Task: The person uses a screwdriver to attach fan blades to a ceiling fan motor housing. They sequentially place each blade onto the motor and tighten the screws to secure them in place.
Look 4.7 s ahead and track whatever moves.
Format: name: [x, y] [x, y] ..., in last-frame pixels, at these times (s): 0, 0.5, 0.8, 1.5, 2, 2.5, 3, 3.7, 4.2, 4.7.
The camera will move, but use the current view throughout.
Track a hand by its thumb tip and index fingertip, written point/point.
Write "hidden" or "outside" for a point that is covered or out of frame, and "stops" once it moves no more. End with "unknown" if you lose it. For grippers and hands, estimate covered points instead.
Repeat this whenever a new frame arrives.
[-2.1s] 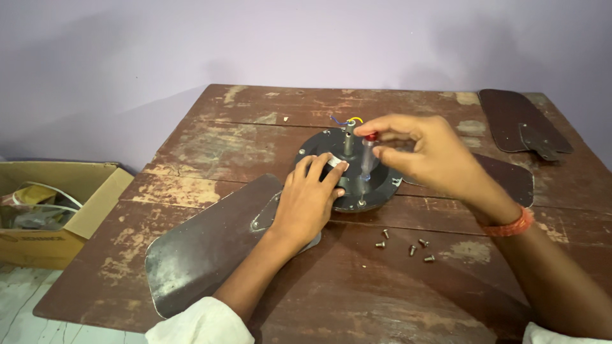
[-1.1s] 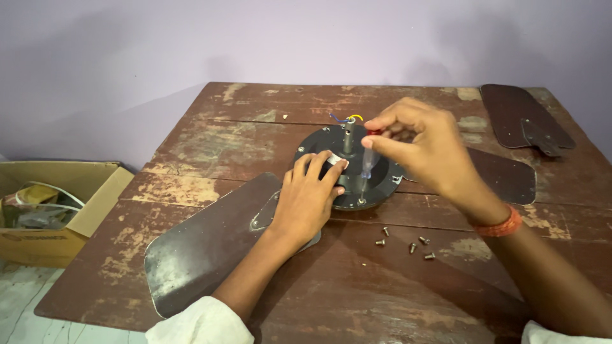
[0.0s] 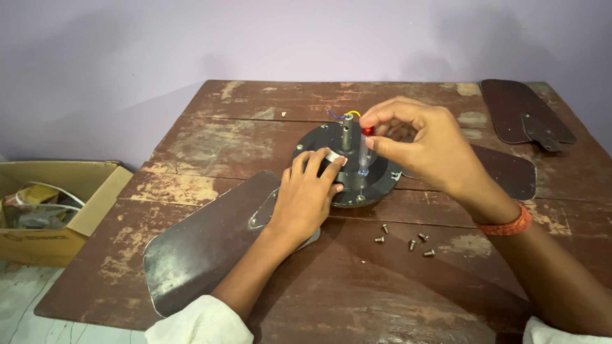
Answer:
right hand: [368, 144]/[363, 128] [366, 144]/[361, 121] [364, 139]/[366, 122] [370, 137]/[369, 114] [371, 141]/[373, 121] [370, 136]/[376, 123] [365, 140]/[366, 122] stops

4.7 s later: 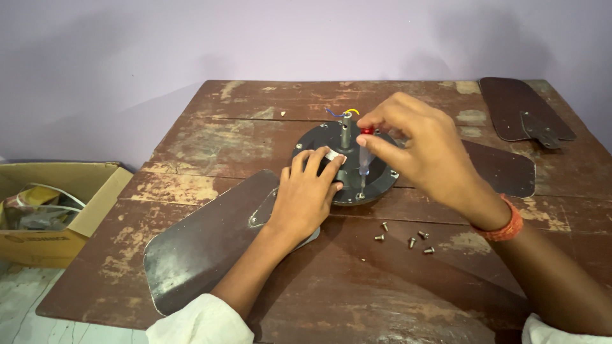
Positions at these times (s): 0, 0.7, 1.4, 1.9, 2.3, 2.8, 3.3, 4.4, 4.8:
right hand: [363, 141]/[363, 123] [369, 137]/[373, 126] [369, 139]/[369, 129] [379, 143]/[368, 126] [385, 139]/[366, 117] [375, 143]/[374, 131] [377, 144]/[369, 130] [382, 138]/[368, 121] [370, 144]/[368, 128]

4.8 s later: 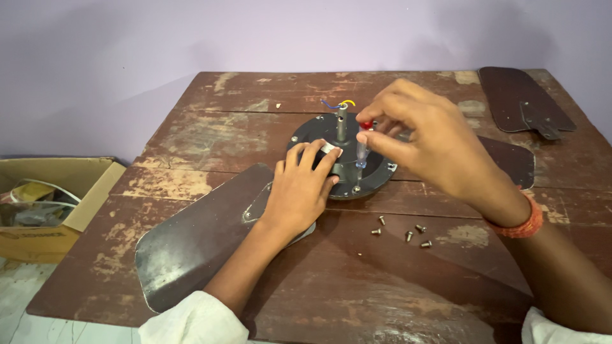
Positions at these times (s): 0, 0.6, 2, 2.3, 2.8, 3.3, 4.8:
right hand: [365, 138]/[364, 121] [365, 141]/[354, 122] [373, 140]/[368, 130] [372, 147]/[367, 135] [385, 144]/[378, 137] [388, 134]/[376, 115] [363, 135]/[361, 122]

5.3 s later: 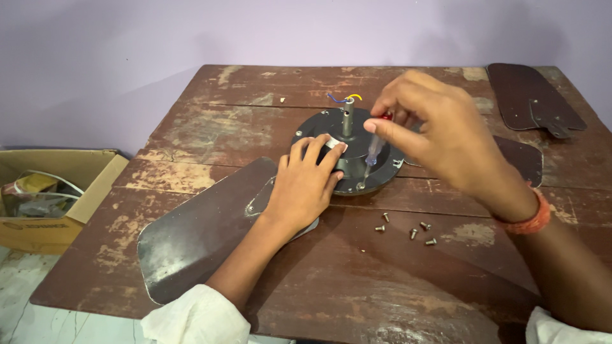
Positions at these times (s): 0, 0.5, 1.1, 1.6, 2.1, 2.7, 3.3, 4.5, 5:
clear screwdriver with red cap: [375, 147] [371, 146] [369, 144] [377, 144] [361, 150] [406, 147] [443, 145] [433, 154] [436, 156]
right hand: [375, 126]/[380, 112] [379, 127]/[373, 113] [375, 130]/[369, 113] [383, 122]/[384, 112] [357, 139]/[348, 117] [388, 132]/[369, 134] [368, 177]/[364, 171] [363, 188]/[367, 184] [362, 184]/[368, 183]

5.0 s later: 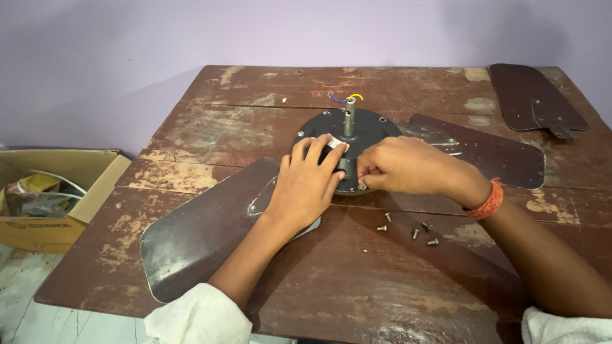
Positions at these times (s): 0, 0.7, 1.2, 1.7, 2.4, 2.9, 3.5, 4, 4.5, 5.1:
clear screwdriver with red cap: [438, 156] [442, 155] [462, 154] [468, 148] [469, 149] [469, 152] [491, 143] [402, 128] [394, 136] [391, 138]
small silver screw: [362, 185] [363, 186] [393, 197] [404, 201] [421, 228] [421, 228] [421, 228] hidden hidden hidden
left hand: [341, 175]/[343, 145] [341, 175]/[343, 146] [342, 176]/[344, 146] [342, 176]/[344, 146] [341, 177]/[343, 145] [221, 172]/[204, 172] [281, 208]/[263, 173] [321, 164]/[304, 131] [287, 145]/[274, 127] [296, 149]/[281, 134]
right hand: [364, 185]/[371, 183] [367, 188]/[374, 182] [400, 194]/[403, 193] [417, 196]/[409, 194] [395, 193]/[401, 183] [389, 185]/[396, 172] [399, 158]/[395, 140] [405, 108]/[402, 92] [395, 113]/[392, 103] [390, 119]/[386, 107]

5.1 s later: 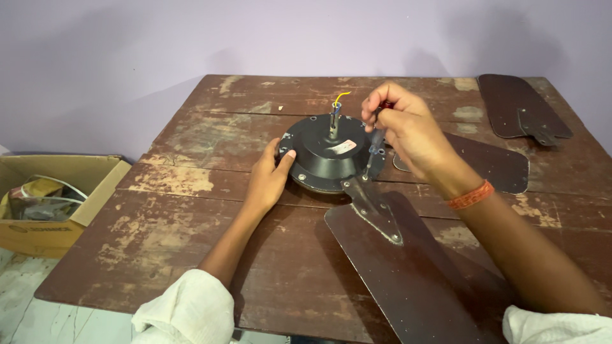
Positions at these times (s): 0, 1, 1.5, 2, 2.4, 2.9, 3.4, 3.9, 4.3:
left hand: [291, 152]/[277, 138] [295, 138]/[290, 139] stops
right hand: [377, 122]/[372, 111] [357, 133]/[371, 115] [367, 133]/[380, 107] [368, 133]/[370, 114] [366, 131]/[366, 102] [373, 119]/[367, 102] [373, 118]/[370, 109] [369, 120]/[369, 111] [368, 121]/[366, 111]

